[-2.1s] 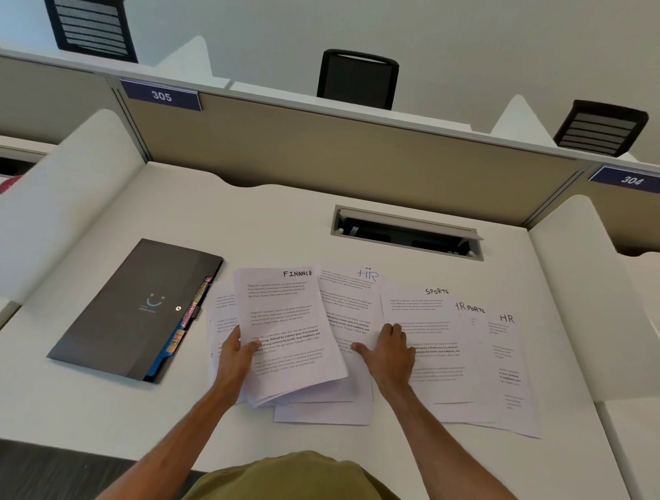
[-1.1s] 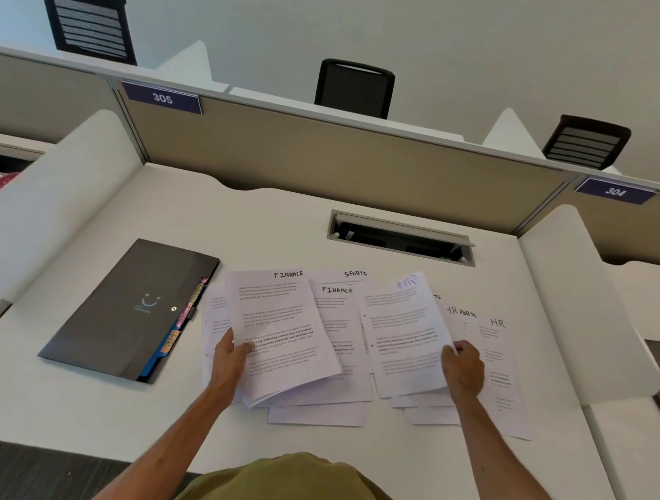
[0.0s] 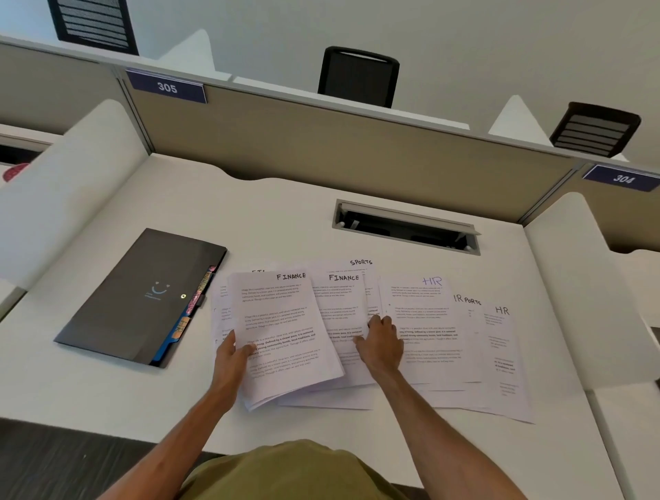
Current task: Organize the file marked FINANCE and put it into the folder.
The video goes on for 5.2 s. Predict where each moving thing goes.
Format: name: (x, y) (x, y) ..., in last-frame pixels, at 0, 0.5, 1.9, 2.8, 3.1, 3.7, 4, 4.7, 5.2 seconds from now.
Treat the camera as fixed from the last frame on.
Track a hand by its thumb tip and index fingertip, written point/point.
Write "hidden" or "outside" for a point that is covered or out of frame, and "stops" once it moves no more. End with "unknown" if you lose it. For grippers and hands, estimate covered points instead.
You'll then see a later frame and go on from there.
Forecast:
stack of FINANCE papers: (285, 336) (278, 329) (252, 324) (241, 321) (257, 322) (275, 324) (267, 322) (253, 328) (258, 325)
sheet marked FINANCE: (341, 325) (353, 326) (255, 324) hidden hidden hidden hidden hidden hidden
sheet marked SPORTS in black: hidden hidden (313, 309) (310, 318) (370, 323) (418, 345) (440, 394) stops
sheet marked SPORTS in black: (358, 265) (358, 265) (358, 265) (358, 265) (358, 265) (358, 265) (358, 265) (327, 311) (337, 310)
left hand: (251, 349)/(251, 330) (245, 345)/(246, 327) (221, 341)/(219, 322) (211, 335)/(208, 315) (227, 338)/(227, 319) (245, 336)/(245, 318) (237, 337)/(236, 318) (223, 341)/(221, 324) (227, 338)/(226, 320)
right hand: (356, 338)/(372, 326) (393, 326)/(392, 327) (333, 320)/(341, 319) (337, 323)/(341, 314) (410, 323)/(408, 316) (430, 318)/(436, 307) (337, 334)/(348, 306) (339, 328)/(366, 306) (372, 319)/(378, 308)

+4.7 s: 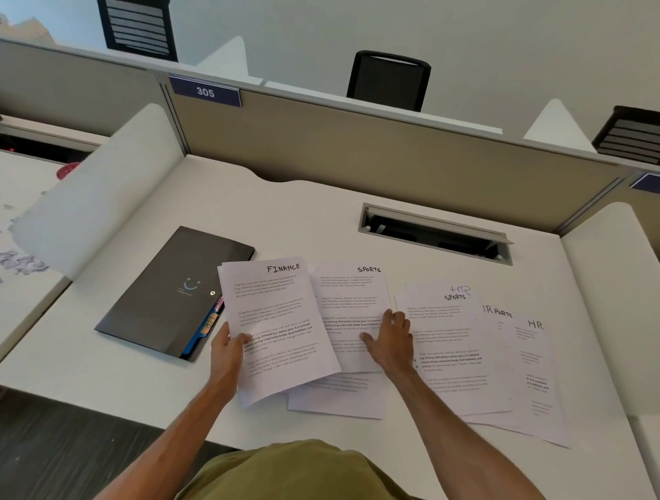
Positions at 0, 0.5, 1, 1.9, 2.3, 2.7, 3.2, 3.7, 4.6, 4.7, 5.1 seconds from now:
stack of FINANCE papers: (278, 328) (283, 325) (294, 331) (259, 333) (245, 343) (252, 344) (259, 339) (277, 331) stops
sheet marked SPORTS in black: (352, 315) (362, 315) (446, 329) (471, 291) stops
sheet marked HR in black: hidden hidden (362, 318) (352, 321) (348, 322) (350, 321) (352, 324) (445, 341) (451, 350) stops
sheet marked FINANCE: (340, 394) (340, 394) (340, 394) (340, 394) (340, 394) (340, 394) (340, 394) (340, 394) (356, 364) (354, 364) (358, 360)
left hand: (249, 339)/(248, 322) (253, 336)/(252, 319) (264, 342)/(264, 326) (229, 346)/(230, 330) (215, 358)/(213, 345) (222, 355)/(218, 343) (227, 352)/(225, 338) (246, 345)/(246, 329) stops
right hand: (362, 333)/(391, 312) (397, 326)/(403, 316) (486, 349)/(491, 341) (365, 341)/(390, 324) (364, 343)/(387, 322) (367, 345)/(394, 323) (389, 330)/(393, 327) (490, 353)/(487, 347) (364, 347)/(384, 321) (361, 351)/(384, 326) (375, 348)/(387, 326)

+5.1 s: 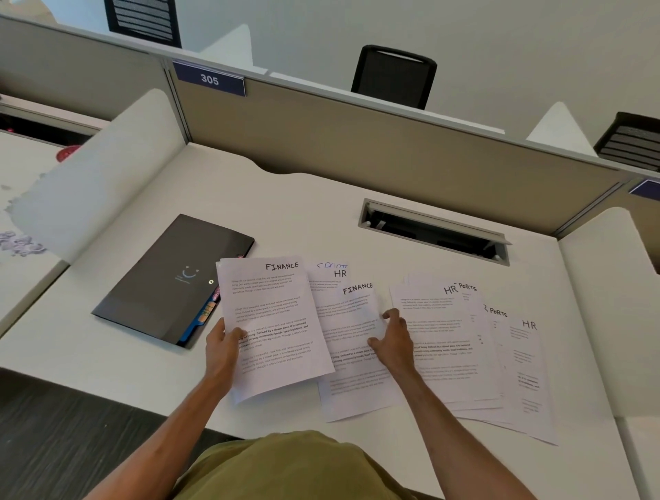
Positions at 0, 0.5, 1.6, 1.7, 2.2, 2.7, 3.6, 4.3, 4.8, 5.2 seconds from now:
stack of FINANCE papers: (274, 326) (280, 323) (312, 328) (306, 327) (274, 322) (248, 325) (233, 344) (237, 335) (239, 327) (227, 324)
sheet marked FINANCE: (356, 350) (399, 315) (312, 325) hidden hidden hidden hidden hidden hidden hidden
sheet marked HR in black: (329, 281) (329, 281) (329, 281) (329, 281) (329, 281) (339, 328) (435, 341) (448, 345) stops
sheet marked FINANCE: (298, 299) (298, 299) (298, 299) (298, 299) (298, 299) (298, 299) (298, 299) (298, 299) (310, 318) (365, 297)
left hand: (243, 336)/(242, 319) (248, 332)/(249, 316) (283, 323)/(283, 311) (276, 327)/(277, 312) (242, 328)/(241, 312) (215, 333)/(215, 317) (202, 354)/(197, 341) (206, 342)/(202, 330) (206, 336)/(202, 324) (197, 338)/(194, 323)
right hand: (371, 342)/(384, 321) (433, 322)/(434, 317) (348, 315)/(346, 318) (354, 312)/(349, 314) (354, 327)/(374, 315) (370, 332)/(383, 320) (470, 344)/(475, 339) (330, 315)/(343, 307) (335, 324)/(346, 311) (405, 310)/(403, 310)

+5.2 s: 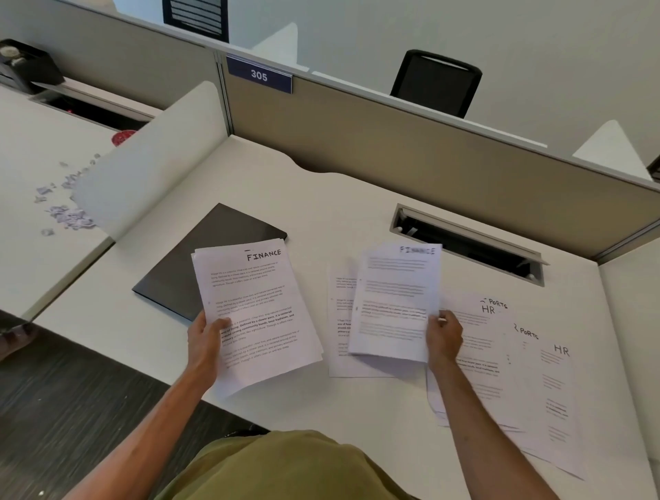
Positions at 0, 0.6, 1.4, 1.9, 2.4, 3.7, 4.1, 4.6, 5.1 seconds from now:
stack of FINANCE papers: (257, 314) (291, 315) (339, 309) (347, 311) (335, 342) (384, 252) (382, 284) (380, 285) (368, 284)
sheet marked FINANCE: (396, 302) (423, 300) (413, 312) hidden hidden hidden hidden hidden hidden
left hand: (228, 324)/(226, 309) (263, 321)/(261, 306) (301, 301)/(307, 294) (308, 294)/(320, 292) (307, 329)/(311, 318) (345, 261)/(350, 245) (344, 282)/(351, 268) (342, 285)/(347, 271) (333, 286)/(336, 274)
right hand: (433, 320)/(431, 319) (422, 316)/(424, 316) (375, 312)/(378, 309) (375, 307)/(382, 303) (368, 335)/(372, 324) (412, 268)/(418, 254) (402, 304)/(416, 286) (399, 310)/(411, 293) (394, 319)/(396, 304)

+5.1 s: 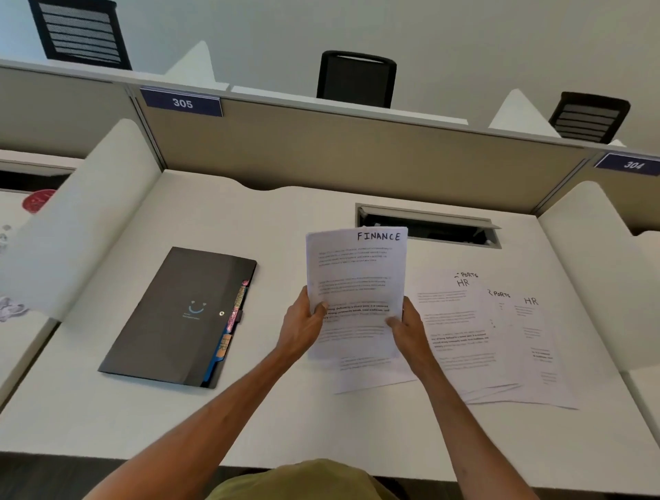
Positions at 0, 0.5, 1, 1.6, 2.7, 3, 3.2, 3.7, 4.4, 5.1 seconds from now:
stack of FINANCE papers: (356, 293) (348, 336) (341, 332) (317, 317) (305, 323) (305, 321) (299, 316) (261, 311) (248, 315) (239, 305)
left hand: (323, 304)/(323, 291) (315, 340)/(317, 327) (307, 329)/(307, 321) (225, 330)/(215, 303) (222, 322)/(201, 290) (200, 322)/(212, 286) (197, 317)/(209, 295) (201, 316)/(209, 299) (204, 317)/(215, 286) (205, 324)/(218, 290)
right hand: (389, 319)/(387, 303) (384, 332)/(377, 334) (376, 323)/(370, 326) (350, 315)/(345, 316) (337, 322)/(334, 321) (338, 319)/(334, 318) (332, 313)/(328, 313) (298, 305)/(299, 310) (275, 314)/(273, 323) (250, 311)/(248, 318)

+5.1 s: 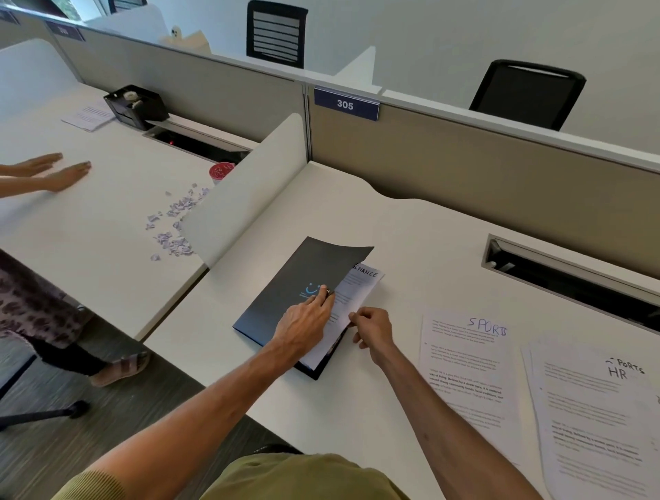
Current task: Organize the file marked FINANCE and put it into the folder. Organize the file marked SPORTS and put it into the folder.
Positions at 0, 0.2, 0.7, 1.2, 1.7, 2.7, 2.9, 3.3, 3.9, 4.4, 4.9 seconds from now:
stack of FINANCE papers: (345, 306) (350, 285) hidden hidden hidden hidden hidden hidden hidden hidden hidden
sheet marked SPORTS in blue: (468, 383) (468, 383) (468, 383) (468, 383) (468, 383) (468, 383) (468, 383) (474, 387) (475, 387) (476, 381) (491, 377)
left hand: (314, 314)/(333, 286) (319, 314)/(334, 286) (327, 328)/(338, 301) (334, 333)/(344, 312) (394, 365)/(406, 340) (439, 406)/(441, 362) (439, 406)/(440, 363) (437, 408)/(439, 364) (437, 408)/(439, 366) (437, 407)/(440, 366) (445, 366)/(426, 339)
right hand: (354, 316)/(351, 321) (342, 307)/(341, 313) (348, 309)/(347, 315) (396, 345)/(389, 344) (465, 382)/(460, 375) (495, 408)/(512, 403) (487, 404)/(508, 399) (467, 398)/(515, 381) (475, 387)/(521, 371) (484, 374)/(517, 365) (529, 389)/(530, 381)

